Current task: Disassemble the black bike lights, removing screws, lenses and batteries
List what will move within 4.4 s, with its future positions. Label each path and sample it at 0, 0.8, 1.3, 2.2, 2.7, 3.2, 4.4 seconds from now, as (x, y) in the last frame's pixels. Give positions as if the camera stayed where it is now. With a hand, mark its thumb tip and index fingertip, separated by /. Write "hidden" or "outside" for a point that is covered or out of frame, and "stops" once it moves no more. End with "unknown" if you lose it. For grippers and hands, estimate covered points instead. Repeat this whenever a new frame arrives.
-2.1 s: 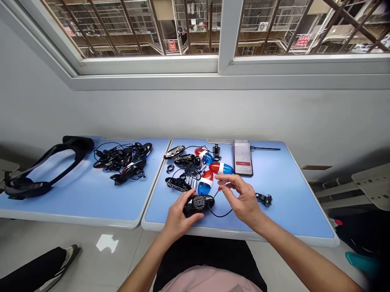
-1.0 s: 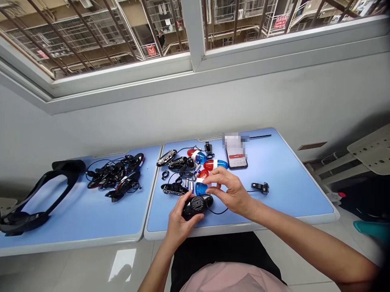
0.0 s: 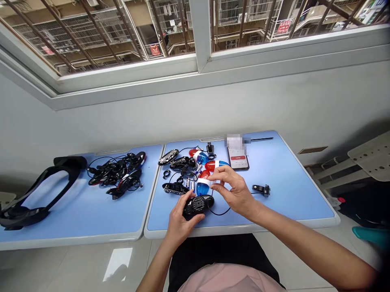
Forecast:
small screwdriver: (213, 188) (214, 187) (210, 188) (211, 187) (209, 191) (190, 188) (172, 195)
right hand: (212, 184)/(207, 181) (215, 181)/(208, 179) (211, 185)/(205, 182) (213, 184)/(204, 184) (212, 184)/(205, 183) (206, 184)/(195, 185) (186, 195)/(158, 186)

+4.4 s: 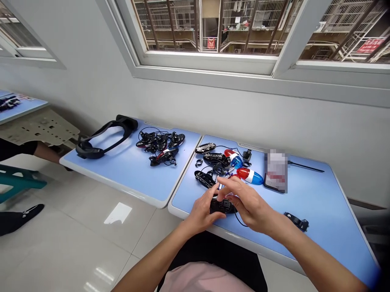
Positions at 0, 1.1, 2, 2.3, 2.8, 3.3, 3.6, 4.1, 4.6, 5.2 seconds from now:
right hand: (230, 197)/(216, 179) (227, 190)/(219, 190) (219, 187)/(210, 177) (225, 189)/(214, 179) (223, 191)/(209, 177) (221, 191)/(214, 190) (225, 190)/(214, 193) (222, 189)/(212, 186) (223, 184)/(220, 169) (220, 188)/(212, 184)

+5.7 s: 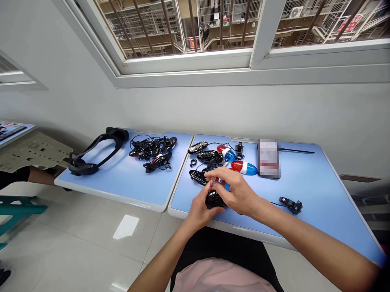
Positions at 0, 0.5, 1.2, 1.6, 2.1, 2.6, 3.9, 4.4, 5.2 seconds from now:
black bike light body with wired switch: (215, 199) (216, 199) (216, 198) (216, 198) (214, 199) (216, 199) (216, 199) (224, 200) (238, 192)
small screwdriver: (212, 182) (212, 184) (214, 182) (214, 184) (213, 182) (215, 179) (216, 184) (260, 180) (264, 238)
left hand: (224, 207)/(217, 186) (224, 207)/(217, 186) (224, 207)/(216, 182) (224, 206)/(217, 183) (223, 206)/(217, 185) (223, 207)/(217, 186) (224, 207)/(217, 186) (225, 207)/(221, 183) (243, 195)/(236, 187)
right hand: (214, 180)/(203, 178) (214, 180)/(202, 179) (219, 182)/(204, 174) (219, 185)/(205, 178) (216, 185)/(203, 176) (216, 184)/(211, 175) (218, 182)/(207, 177) (265, 176)/(259, 168) (240, 196)/(238, 195)

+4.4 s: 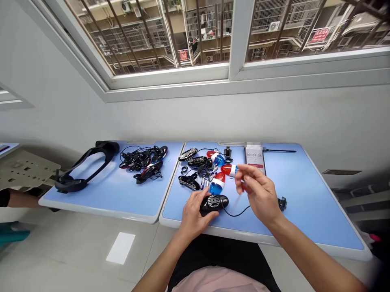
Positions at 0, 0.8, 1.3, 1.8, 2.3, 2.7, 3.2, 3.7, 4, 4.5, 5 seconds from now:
black bike light body with wired switch: (214, 204) (226, 194) (221, 188) (219, 187) (221, 189) (223, 180) (227, 180) (227, 180) (228, 186) (215, 192) (216, 192)
small screwdriver: (240, 180) (253, 237) (266, 238) (266, 219) (267, 201) (268, 187) hidden hidden hidden (258, 184) (286, 205)
left hand: (215, 210)/(210, 187) (230, 196)/(225, 190) (223, 192)/(219, 182) (221, 192)/(218, 179) (223, 195)/(219, 176) (227, 181)/(220, 173) (219, 174)/(221, 175) (221, 181)/(218, 175) (221, 185)/(218, 185) (206, 191)/(202, 190) (210, 194)/(205, 191)
right hand: (244, 176)/(238, 169) (227, 198)/(227, 197) (225, 193)/(229, 207) (235, 193)/(243, 204) (241, 204)/(248, 211) (232, 188)/(227, 174) (231, 179)/(235, 187) (234, 184)/(230, 178) (237, 190)/(231, 181) (263, 183)/(253, 179) (299, 189)/(286, 179)

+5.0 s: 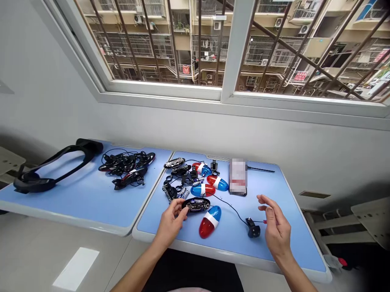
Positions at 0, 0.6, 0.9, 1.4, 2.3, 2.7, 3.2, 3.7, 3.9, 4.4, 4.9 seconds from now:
small screwdriver: (258, 221) (231, 212) (215, 208) (201, 211) (193, 212) (215, 208) (209, 204) (213, 206) (207, 203) stops
left hand: (190, 206)/(186, 202) (192, 207)/(191, 192) (195, 206)/(194, 197) (195, 209)/(199, 195) (195, 208)/(195, 196) (193, 209)/(194, 197) (195, 209)/(199, 195) stops
right hand: (269, 207)/(260, 196) (242, 214)/(237, 211) (221, 211)/(215, 209) (208, 214)/(204, 216) (197, 228)/(193, 218) (224, 217)/(216, 211) (218, 211)/(211, 210) (218, 209)/(210, 206) (220, 214)/(210, 208) (225, 211)/(212, 206) (224, 215)/(209, 207)

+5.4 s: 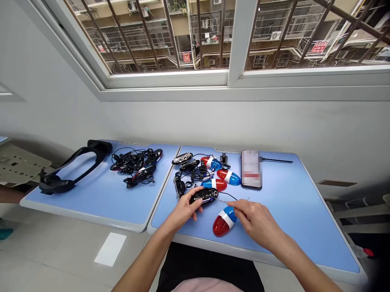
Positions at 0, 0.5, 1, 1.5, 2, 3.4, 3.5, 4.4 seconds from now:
small screwdriver: (224, 202) (222, 195) (221, 196) (223, 205) (217, 206) (210, 205) (209, 204) (205, 200)
small purple battery: hidden (203, 187) (206, 177) (208, 176) (210, 177) hidden hidden hidden
left hand: (205, 198)/(204, 187) (201, 206)/(207, 186) (204, 192)/(204, 179) (207, 188)/(206, 176) (206, 187)/(210, 179) (205, 211)/(203, 181) (204, 206)/(204, 184) (195, 199)/(200, 185)
right hand: (238, 208)/(226, 204) (231, 199)/(221, 197) (233, 199)/(223, 198) (234, 209)/(223, 207) (236, 213)/(221, 211) (215, 210)/(211, 208) (216, 211)/(212, 207) (213, 206)/(207, 204)

